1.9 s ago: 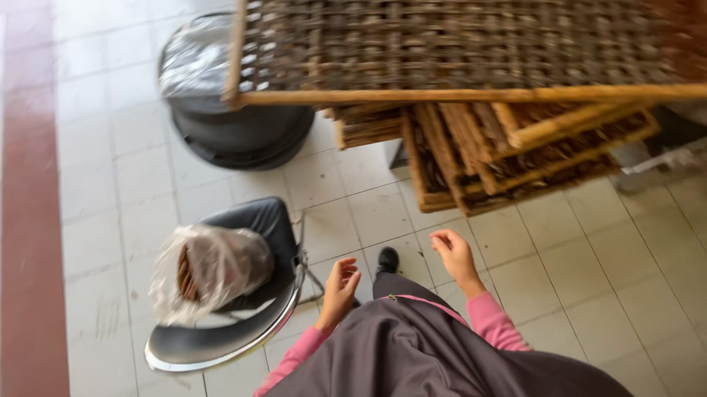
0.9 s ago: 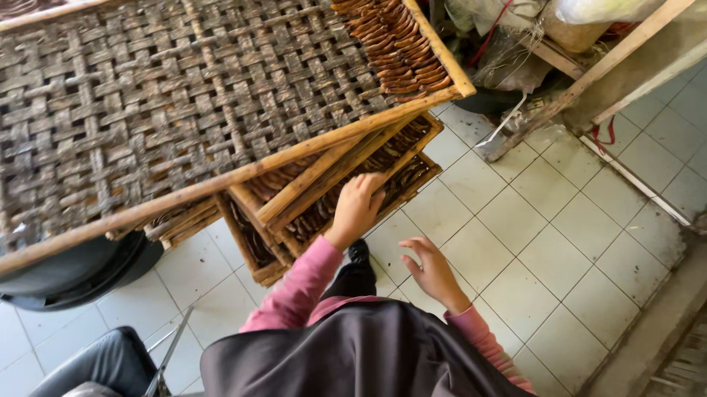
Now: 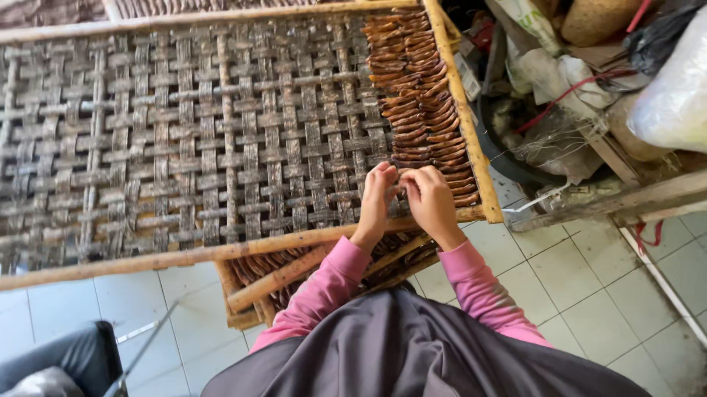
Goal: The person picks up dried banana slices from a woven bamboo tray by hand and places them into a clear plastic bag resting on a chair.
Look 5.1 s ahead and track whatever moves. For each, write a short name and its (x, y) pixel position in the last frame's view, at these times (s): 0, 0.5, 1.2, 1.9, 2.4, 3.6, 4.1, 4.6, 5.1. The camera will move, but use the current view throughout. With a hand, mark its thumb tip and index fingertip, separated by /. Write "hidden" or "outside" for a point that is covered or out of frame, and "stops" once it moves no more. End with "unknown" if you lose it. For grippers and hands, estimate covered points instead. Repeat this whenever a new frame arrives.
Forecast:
large bunch of dried banana slices: hidden (416, 171) (374, 175) (389, 166) (375, 176) (375, 171) (370, 170) (373, 169) (367, 179)
small bunch of dried banana slices: (405, 119) (405, 119) (405, 119) (405, 119) (405, 119) (405, 119) (392, 120) (396, 128) (400, 89)
left hand: (381, 174)/(388, 162) (346, 167)/(357, 155) (341, 169)/(365, 154) (354, 164)/(377, 151) (354, 168)/(362, 155) (366, 163)/(363, 155) (357, 162)/(364, 154) (359, 164)/(362, 156) (352, 178)/(349, 169)
right hand: (406, 182)/(405, 176) (407, 185)/(406, 167) (411, 197)/(411, 181) (398, 177)/(391, 152) (411, 175)/(405, 139) (402, 121)/(390, 106) (386, 109)/(386, 102) (404, 140)/(394, 125) (394, 92)/(382, 83)

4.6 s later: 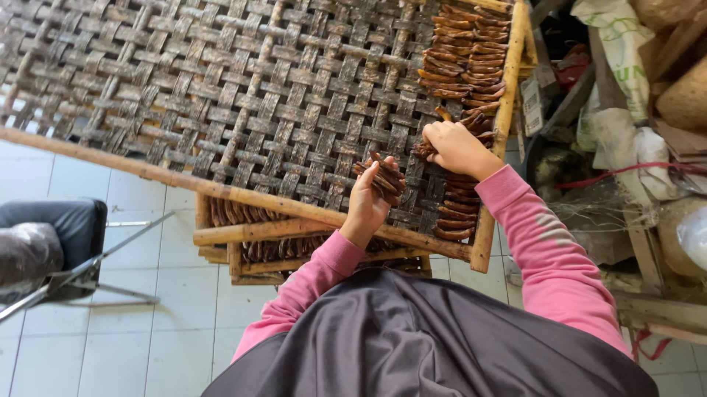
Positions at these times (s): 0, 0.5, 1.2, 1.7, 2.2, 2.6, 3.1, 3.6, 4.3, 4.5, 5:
large bunch of dried banana slices: (382, 178) (366, 185) (209, 273) (123, 353) (109, 334) (77, 345) (53, 363) (51, 363) (63, 359) (65, 358) (55, 361)
small bunch of dried banana slices: (429, 143) (446, 110) (211, 268) (135, 332) (111, 286) (56, 267) (69, 276) hidden hidden hidden hidden
left hand: (374, 164)/(381, 157) (357, 177)/(358, 167) (218, 268)/(206, 255) (125, 347)/(114, 340) (104, 328)/(94, 327) (73, 344)/(68, 338) (48, 360)/(43, 355) (45, 358)/(43, 353) (59, 354)/(54, 349) (61, 353)/(58, 348) (54, 355)/(51, 350)
right hand: (430, 159)/(427, 140) (436, 110)/(430, 95) (197, 260)/(189, 242) (144, 338)/(129, 328) (105, 287)/(103, 291) (49, 270)/(47, 270) (68, 270)/(62, 271) (143, 258)/(145, 257) (169, 282)/(175, 271) (171, 276)/(175, 267) (86, 314)/(84, 317)

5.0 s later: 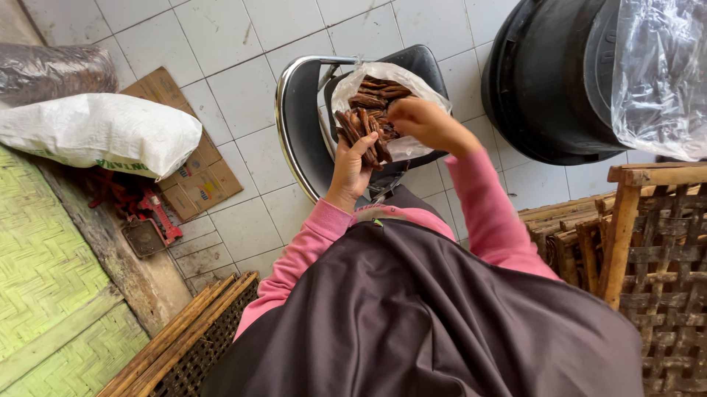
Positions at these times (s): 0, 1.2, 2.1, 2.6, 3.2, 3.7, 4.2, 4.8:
large bunch of dried banana slices: (362, 135) (359, 112) (346, 135) (358, 131) (336, 126) (353, 126) (352, 120) (342, 126)
left hand: (372, 136)/(369, 121) (370, 111)/(363, 94) (354, 133)/(349, 119) (364, 128)/(359, 116) (348, 120)/(336, 112) (367, 125)/(357, 115) (366, 123)/(357, 113) (357, 126)/(347, 117)
right hand: (404, 126)/(398, 122) (411, 157)/(412, 155) (406, 116)/(407, 115) (382, 120)/(381, 118) (381, 112)/(376, 114) (397, 127)/(395, 120) (382, 115)/(378, 109) (391, 122)/(391, 123)

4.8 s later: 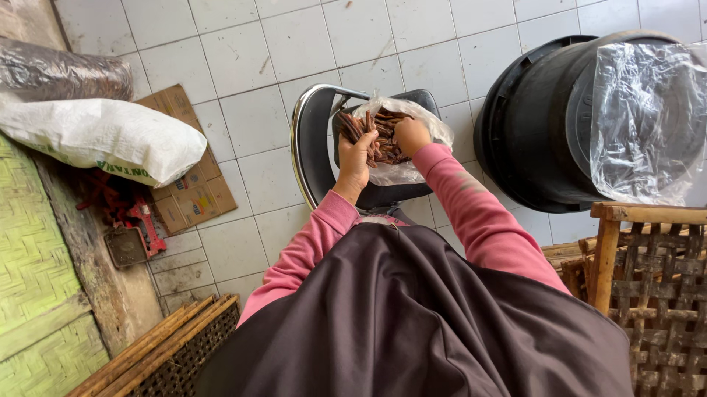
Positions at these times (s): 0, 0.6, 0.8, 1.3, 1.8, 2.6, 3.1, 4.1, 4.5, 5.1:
left hand: (374, 134)/(363, 124) (375, 135)/(371, 127) (374, 135)/(367, 125) (358, 127)/(343, 118) (369, 132)/(357, 122) (370, 129)/(359, 117) (380, 139)/(371, 125) (378, 139)/(364, 128) (376, 135)/(360, 126) (367, 131)/(366, 127)
right hand: (399, 137)/(399, 138) (394, 124)/(385, 124) (389, 123)/(387, 115) (380, 134)/(377, 129) (403, 122)/(402, 113) (385, 145)/(382, 137) (391, 136)/(387, 133) (395, 130)/(393, 124) (382, 134)/(374, 131) (408, 120)/(403, 116)

